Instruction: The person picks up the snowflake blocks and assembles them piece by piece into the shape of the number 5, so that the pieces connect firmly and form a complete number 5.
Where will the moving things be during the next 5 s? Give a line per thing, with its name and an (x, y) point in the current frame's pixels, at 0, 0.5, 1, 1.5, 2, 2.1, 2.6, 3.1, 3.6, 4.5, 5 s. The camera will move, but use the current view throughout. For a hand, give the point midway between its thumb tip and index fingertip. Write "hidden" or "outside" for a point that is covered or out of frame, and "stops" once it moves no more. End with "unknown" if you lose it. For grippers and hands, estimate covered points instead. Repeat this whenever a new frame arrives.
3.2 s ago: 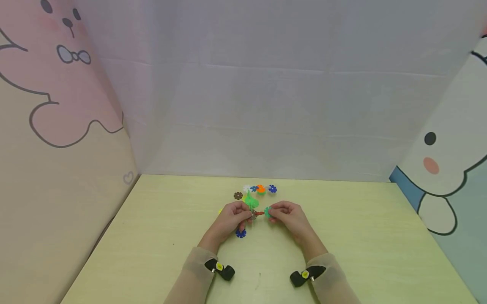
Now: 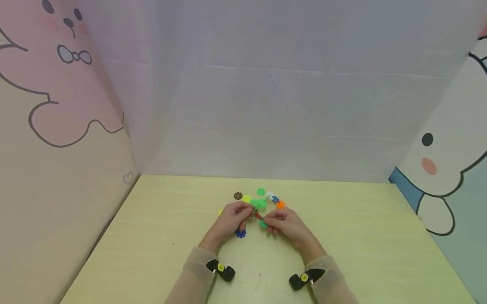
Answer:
multicolored snowflake block chain: (262, 203) (273, 199) (280, 196) (279, 195) (278, 196) (278, 196) (278, 195) (278, 197) stops
red snowflake block: (259, 217) (266, 209) (272, 206) (272, 205) (270, 206) stops
teal green snowflake block: (263, 223) (268, 218) (274, 214) (274, 213) (273, 213) (273, 213) (271, 212) (268, 214) stops
dark blue snowflake block: (240, 233) (240, 233) (240, 233) (240, 233) (242, 230) (241, 228) (246, 214) (259, 216) (263, 217) stops
left hand: (252, 210) (250, 208) (241, 211) (240, 228) (241, 232) (240, 230) (247, 217) (259, 218) stops
right hand: (263, 221) (268, 216) (275, 212) (276, 211) (275, 212) (275, 211) (273, 210) (269, 211) stops

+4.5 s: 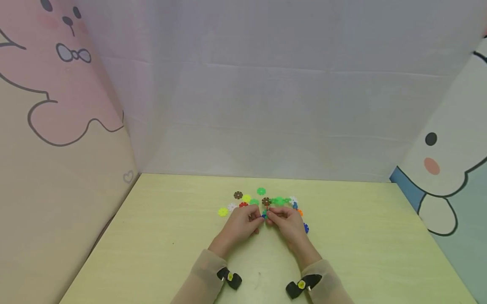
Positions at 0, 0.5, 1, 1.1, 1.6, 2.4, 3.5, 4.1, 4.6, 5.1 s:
teal green snowflake block: (266, 214) (266, 212) (269, 210) stops
yellow snowflake block: (223, 212) (223, 212) (223, 212) (223, 212) (223, 212) (223, 212) (222, 210) (247, 211) (259, 220) (262, 221)
left hand: (261, 222) (262, 220) (256, 218) (251, 215) (224, 206) (221, 212) (220, 212) (244, 215) (258, 224) (260, 224)
right hand: (266, 212) (267, 210) (270, 208) stops

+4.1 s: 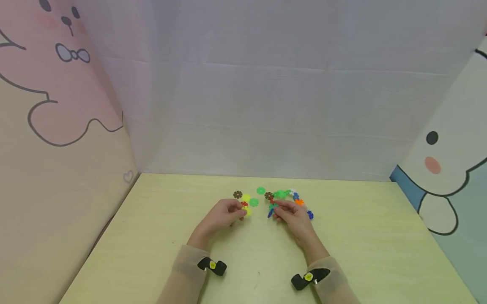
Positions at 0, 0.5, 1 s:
yellow snowflake block: (247, 211) (259, 220) (262, 221)
left hand: (244, 214) (258, 224) (260, 223)

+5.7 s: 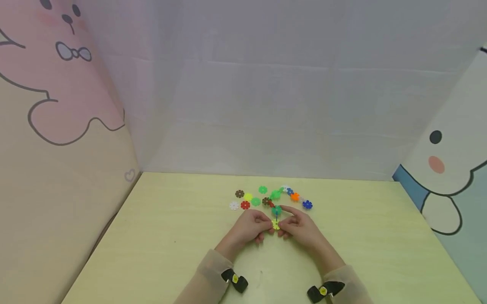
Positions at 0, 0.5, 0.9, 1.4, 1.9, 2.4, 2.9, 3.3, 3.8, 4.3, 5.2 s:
white snowflake block: (234, 205) (234, 205) (234, 205) (234, 206) (234, 209) (251, 212) (269, 221) (273, 224) stops
left hand: (270, 225) (236, 204) (232, 206) (234, 207) (232, 210) (250, 214) (270, 227) (272, 228) (272, 230) (273, 227) (277, 231)

